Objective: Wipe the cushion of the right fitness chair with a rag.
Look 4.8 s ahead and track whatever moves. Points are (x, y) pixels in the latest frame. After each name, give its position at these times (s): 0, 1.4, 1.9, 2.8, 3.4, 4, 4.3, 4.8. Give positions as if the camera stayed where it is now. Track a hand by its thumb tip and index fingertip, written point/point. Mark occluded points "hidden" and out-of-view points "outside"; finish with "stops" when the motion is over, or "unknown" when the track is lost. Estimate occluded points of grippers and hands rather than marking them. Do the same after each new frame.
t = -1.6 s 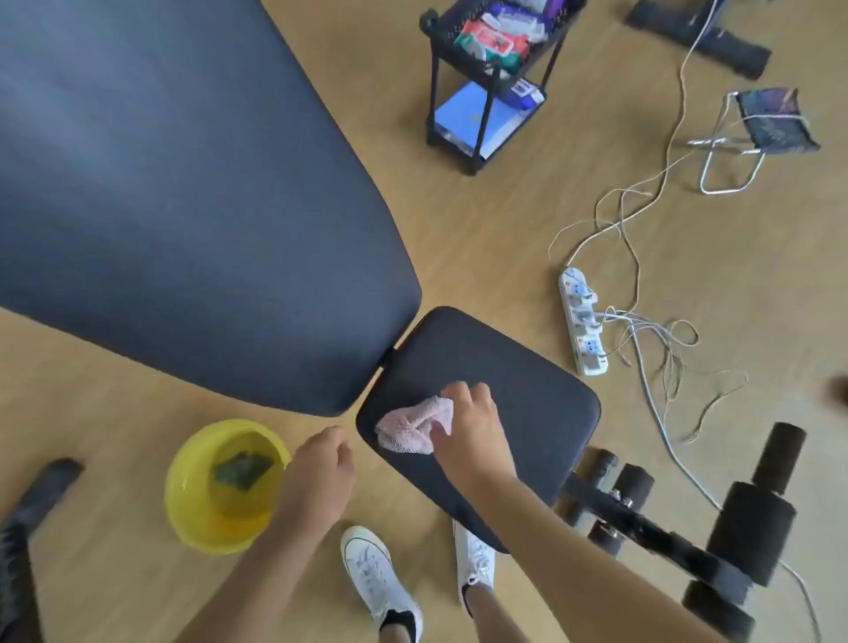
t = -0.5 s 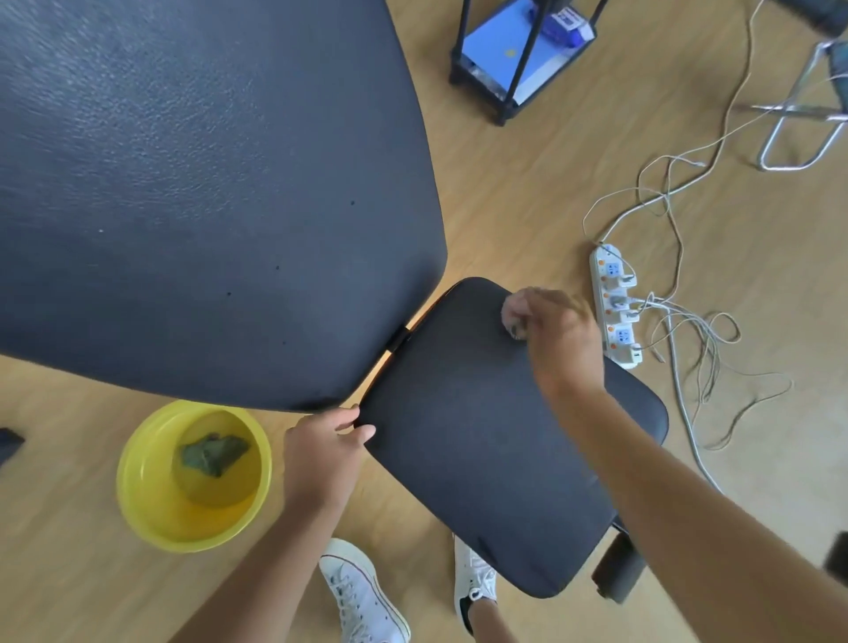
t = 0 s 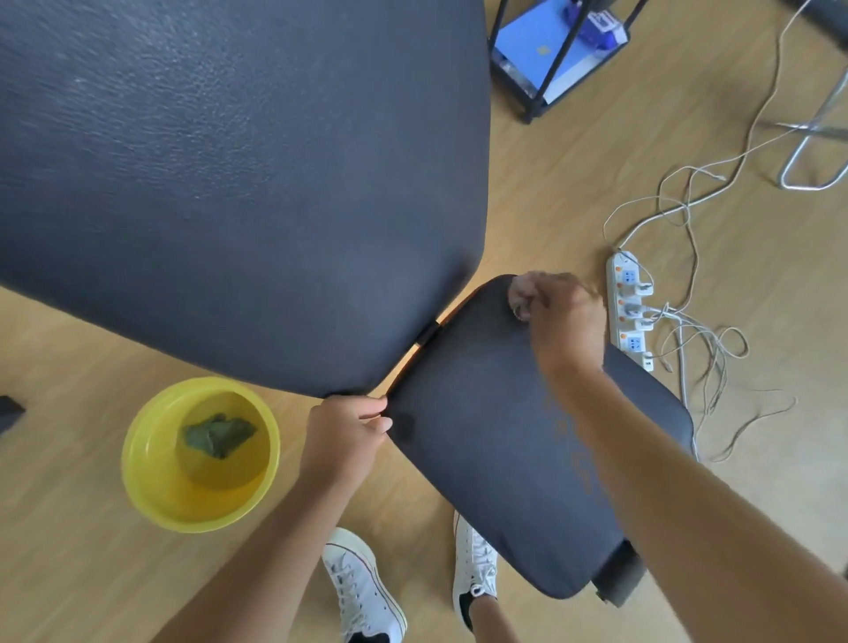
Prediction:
pink rag: (522, 296) (590, 495) (578, 543) (485, 434) (423, 378) (492, 281) (571, 320) (649, 383)
left hand: (380, 415)/(379, 396) (398, 411)/(385, 399) (396, 414)/(378, 400) (401, 416)/(382, 400) (397, 414)/(396, 417) (400, 408)/(387, 395) stops
right hand: (541, 318)/(523, 314) (601, 501)/(590, 514) (585, 553)/(575, 557) (501, 450)/(480, 447) (423, 390)/(413, 390) (492, 276)/(498, 282) (563, 310)/(607, 312) (647, 391)/(686, 400)

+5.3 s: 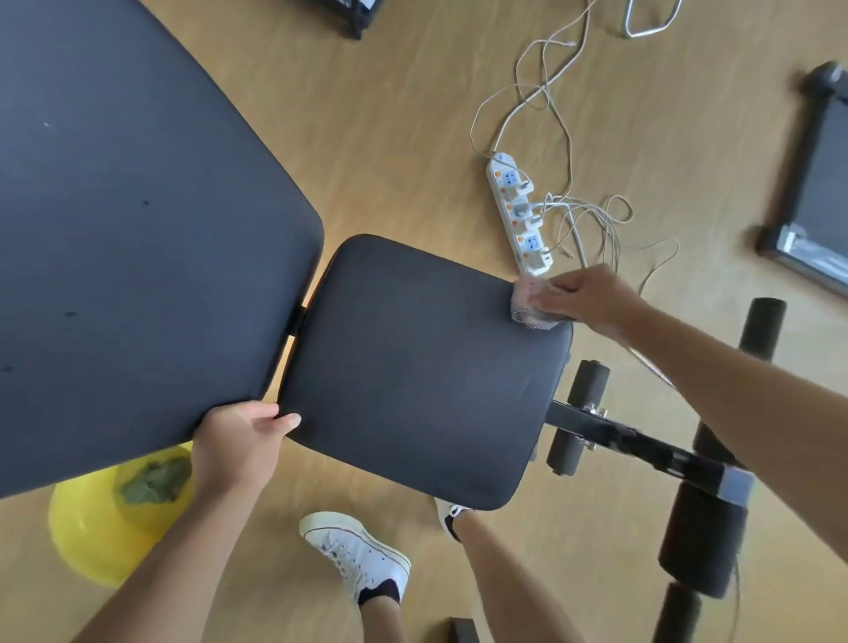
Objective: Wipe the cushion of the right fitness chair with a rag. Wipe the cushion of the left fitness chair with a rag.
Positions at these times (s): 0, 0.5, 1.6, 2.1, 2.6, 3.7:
pink rag: (533, 304) (560, 350) (476, 513) (390, 478) (340, 448) outside
left hand: (297, 412)/(281, 407) (297, 419)/(277, 408) (297, 416)/(277, 408) (297, 415)/(277, 407) (299, 410)/(283, 409) outside
right hand: (526, 302)/(546, 314) (557, 341)/(570, 372) (480, 507)/(467, 521) (401, 466)/(388, 476) (352, 434)/(339, 443) outside

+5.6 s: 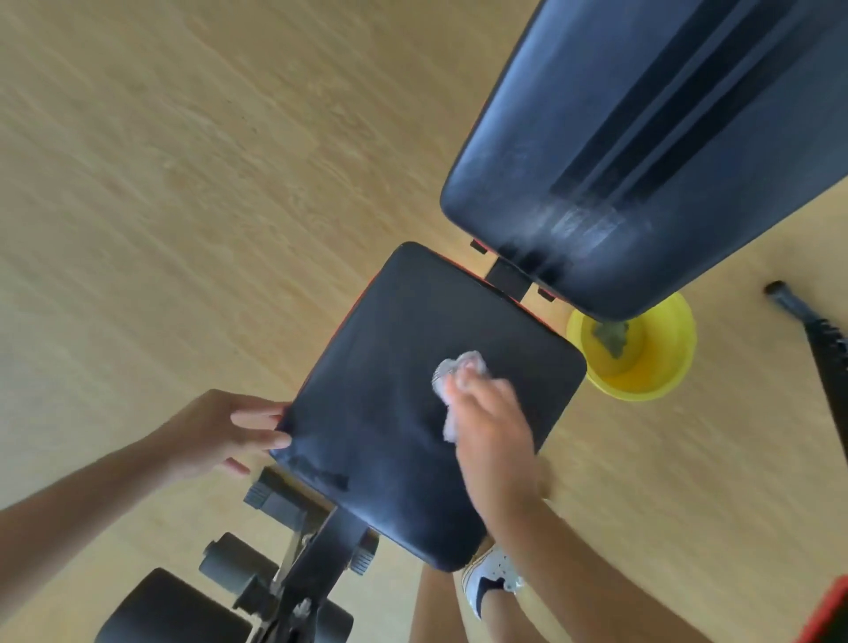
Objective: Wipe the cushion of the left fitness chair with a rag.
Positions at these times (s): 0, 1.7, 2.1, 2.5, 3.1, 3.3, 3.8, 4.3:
pink rag: (457, 384) (315, 499) (305, 441) (459, 352) (307, 364) (353, 294) (331, 323) (333, 492)
left hand: (281, 442)/(291, 419) (244, 469)/(274, 434) (277, 450)/(279, 437) (280, 448)/(281, 434) (275, 449)/(272, 442) (283, 443)/(272, 445) (272, 456)/(265, 443) (271, 429)/(275, 410)
right hand: (475, 410)/(458, 378) (330, 514)/(319, 517) (331, 448)/(310, 447) (463, 374)/(455, 346) (266, 432)/(273, 422) (365, 292)/(360, 292) (349, 330)/(334, 331) (354, 522)/(370, 515)

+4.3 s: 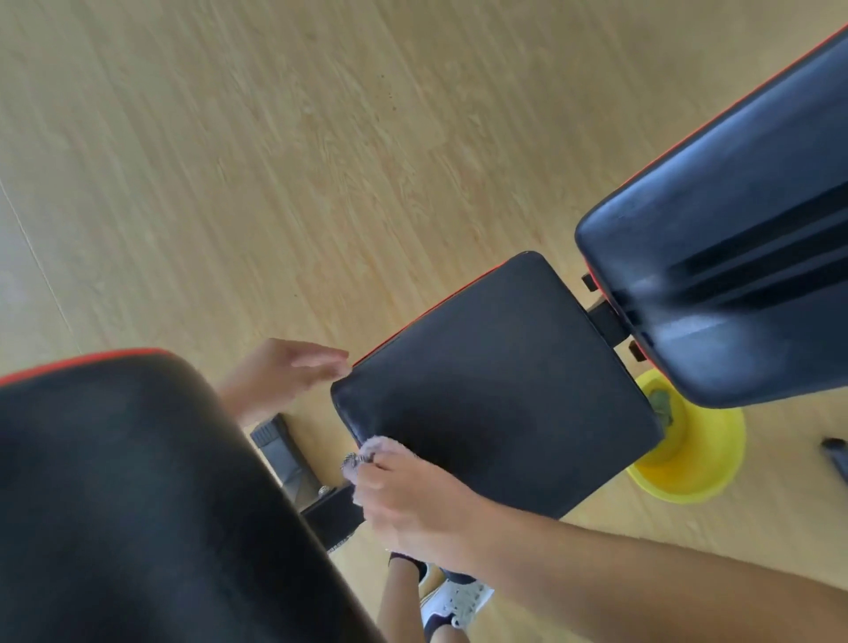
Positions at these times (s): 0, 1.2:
pink rag: (370, 456) (623, 482)
right hand: (382, 493)/(395, 494) (637, 461)/(630, 461)

